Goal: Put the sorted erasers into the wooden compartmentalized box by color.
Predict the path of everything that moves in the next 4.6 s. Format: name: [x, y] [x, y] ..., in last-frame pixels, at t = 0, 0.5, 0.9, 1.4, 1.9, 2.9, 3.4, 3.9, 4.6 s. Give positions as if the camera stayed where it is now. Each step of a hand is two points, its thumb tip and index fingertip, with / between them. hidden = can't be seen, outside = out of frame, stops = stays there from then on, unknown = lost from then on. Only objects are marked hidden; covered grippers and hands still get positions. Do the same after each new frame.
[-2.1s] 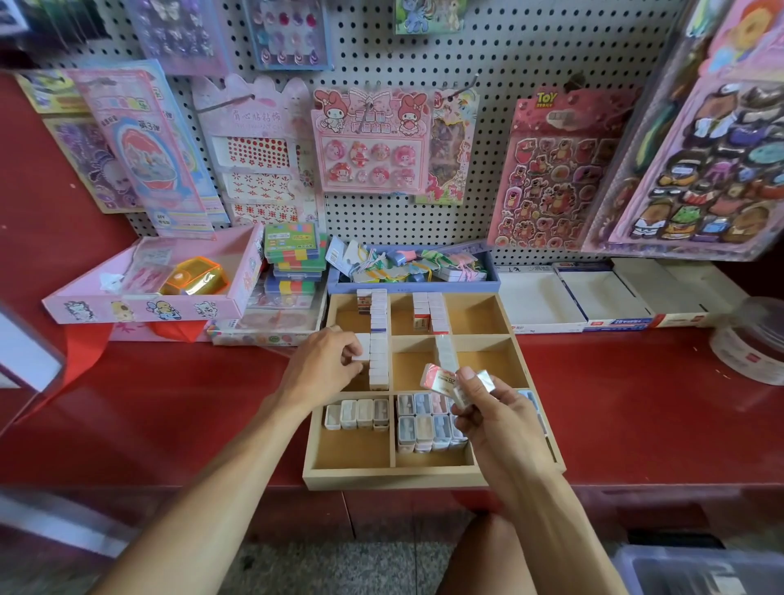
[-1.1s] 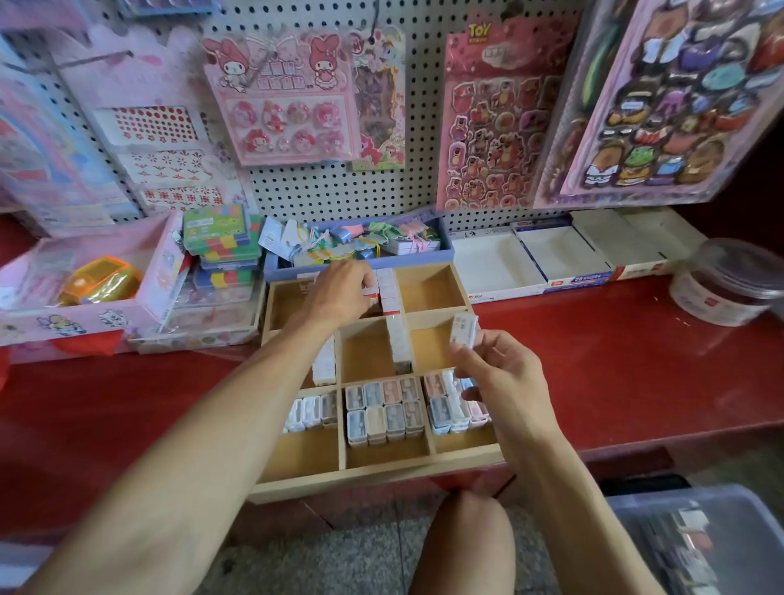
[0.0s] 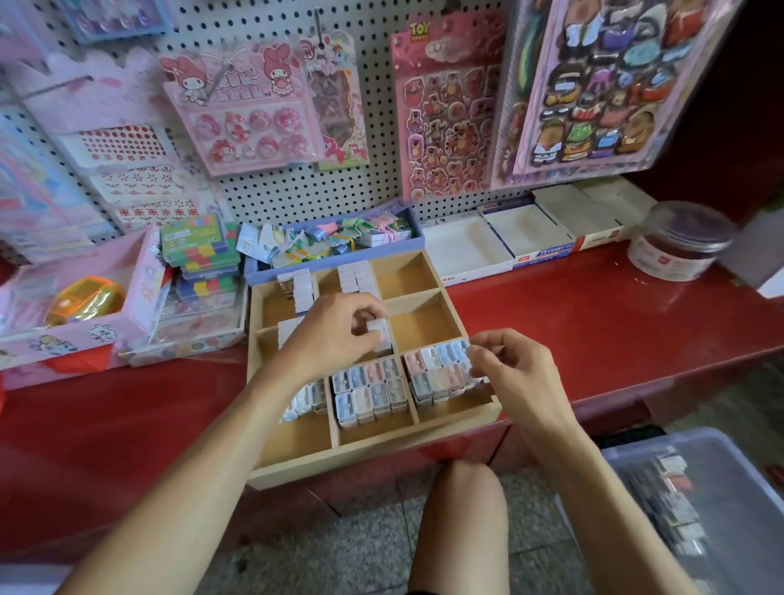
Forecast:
white eraser: [379, 332] [387, 340] [387, 341] [386, 347] stops
bunch of assorted erasers: hidden hidden hidden hidden outside [688, 531] [683, 518] [688, 544] [783, 555]
left hand: [379, 333]/[389, 320] [389, 341]/[394, 335] [386, 339]/[390, 333] [518, 384]/[526, 391] [693, 550]/[709, 565] [659, 523]/[641, 521] [655, 522]/[638, 519] [651, 516]/[635, 518] [665, 508]/[674, 520]
right hand: [471, 348]/[467, 346] [574, 381]/[568, 377] [577, 391]/[568, 384] [707, 484]/[692, 475] outside [675, 509]/[673, 530] [669, 498]/[671, 516] [677, 529]/[674, 536] outside/[744, 520]

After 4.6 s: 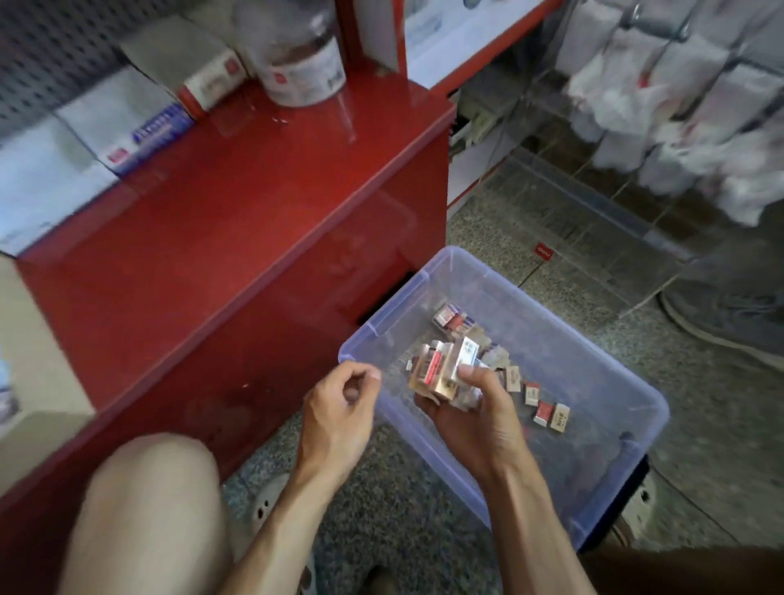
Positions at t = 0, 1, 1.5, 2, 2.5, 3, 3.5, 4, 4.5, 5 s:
bunch of assorted erasers: [446, 371] outside outside outside outside outside outside outside outside outside
red and white eraser: [432, 367] outside outside outside outside outside outside outside outside outside
white eraser: [467, 353] outside outside outside outside outside outside outside outside outside
left hand: [373, 373]/[380, 381] outside outside outside outside outside outside outside outside outside
right hand: [454, 375]/[428, 347] outside outside outside outside outside outside outside outside outside

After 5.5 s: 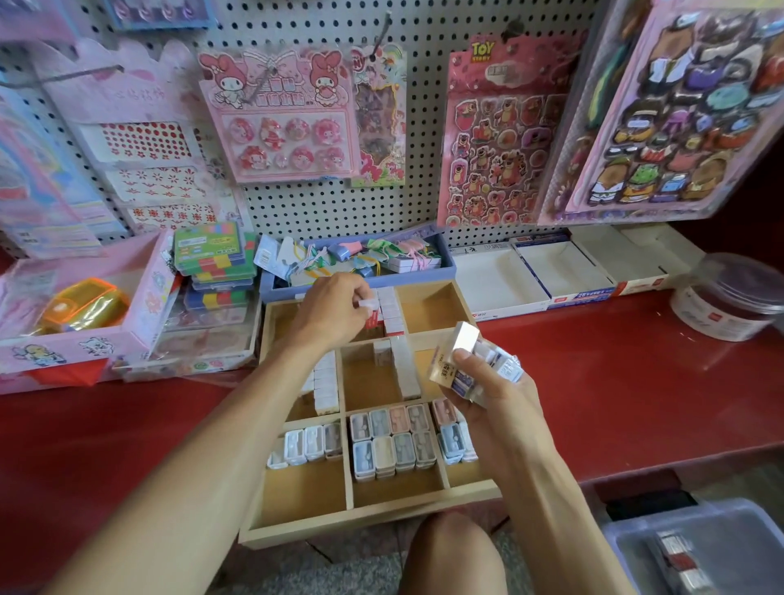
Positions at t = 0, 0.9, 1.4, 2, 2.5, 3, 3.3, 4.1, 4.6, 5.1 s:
bunch of assorted erasers: [475, 364] [473, 366] [467, 366] [426, 384] [428, 399] [434, 409] [490, 405] [478, 405] [462, 395] [423, 359]
red and white eraser: [370, 308] [377, 321] stops
beige eraser: [443, 363] [440, 363] [418, 368] [283, 390] [295, 391] hidden hidden hidden hidden [299, 389]
white eraser: [464, 339] [462, 342] [448, 342] [401, 371] [401, 385] [393, 398] [380, 361] [384, 345] [381, 349] [379, 353]
blue and white eraser: hidden hidden hidden hidden hidden hidden hidden [458, 391] [416, 381] [307, 314]
left hand: [364, 307]/[372, 301] [372, 315]/[381, 314] [426, 344]/[431, 329] [276, 391]/[279, 381] [305, 393]/[304, 391] [400, 398]/[408, 379] [379, 359]/[386, 350] [385, 345]/[388, 331] [409, 393]/[423, 368] [307, 315]/[304, 303]
right hand: [451, 356]/[456, 339] [452, 360]/[453, 343] [439, 365]/[439, 346] [393, 388]/[404, 369] [394, 405]/[406, 383] [391, 414]/[403, 395] [453, 391]/[460, 383] [454, 403]/[454, 382] [411, 399]/[425, 377] [390, 351]/[390, 349]

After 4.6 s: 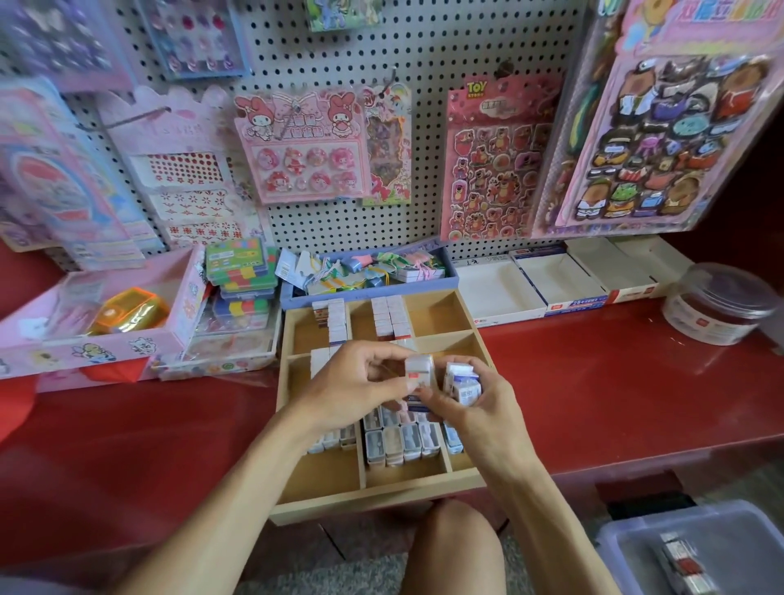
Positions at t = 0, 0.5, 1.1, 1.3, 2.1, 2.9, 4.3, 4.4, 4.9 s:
bunch of assorted erasers: [459, 384] [425, 354] [416, 345] [414, 350] [406, 391] [398, 388] hidden hidden hidden
blue and white eraser: [419, 373] [323, 318] [319, 307] [319, 308] [311, 310] [311, 310] hidden hidden hidden
beige eraser: hidden [400, 357] [382, 343] [379, 347] [306, 373] [318, 396] stops
blue and white eraser: hidden hidden hidden hidden hidden [387, 381] [317, 308] stops
white eraser: hidden hidden hidden hidden hidden [408, 389] [418, 342] stops
left hand: [413, 383]/[425, 361] [323, 318]/[321, 307] [317, 314]/[317, 302] [316, 317]/[316, 303] [292, 376]/[300, 359] [328, 395]/[326, 395] [320, 318]/[321, 297] [317, 321]/[317, 303] [320, 321]/[320, 306]
right hand: [415, 387]/[427, 369] [397, 348]/[396, 346] [387, 336]/[388, 337] [384, 345]/[384, 343] [402, 376]/[388, 367] [402, 395]/[393, 375] [420, 357]/[424, 353] stops

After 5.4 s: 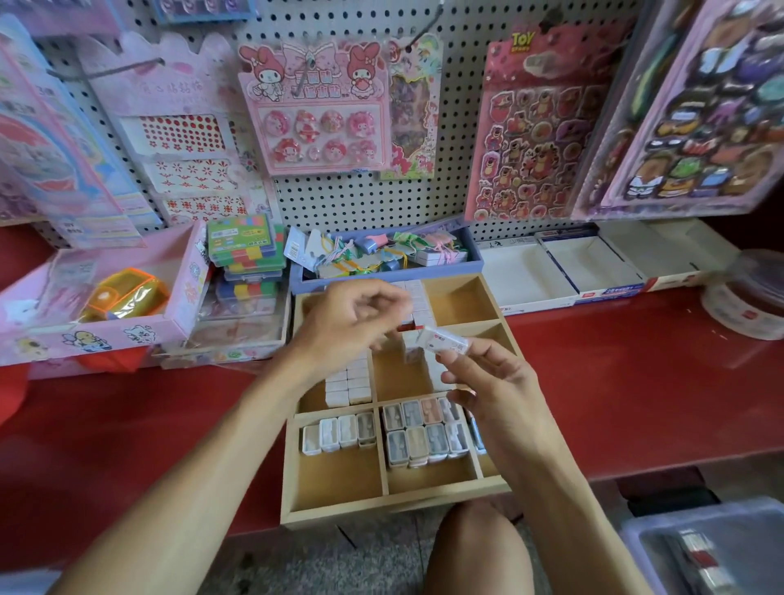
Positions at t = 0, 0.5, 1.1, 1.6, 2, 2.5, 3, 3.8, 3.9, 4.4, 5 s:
white eraser: [442, 342] [413, 348] [419, 351] [453, 373] hidden hidden hidden hidden hidden hidden hidden
left hand: [403, 311]/[409, 302] [407, 350]/[418, 336] [420, 358]/[426, 338] [588, 423]/[601, 428] outside outside outside outside stops
right hand: [441, 356]/[449, 354] [559, 385]/[552, 373] [613, 401]/[602, 393] [779, 501]/[759, 484] outside outside outside [731, 585]/outside [729, 575]/outside [718, 590]/outside outside

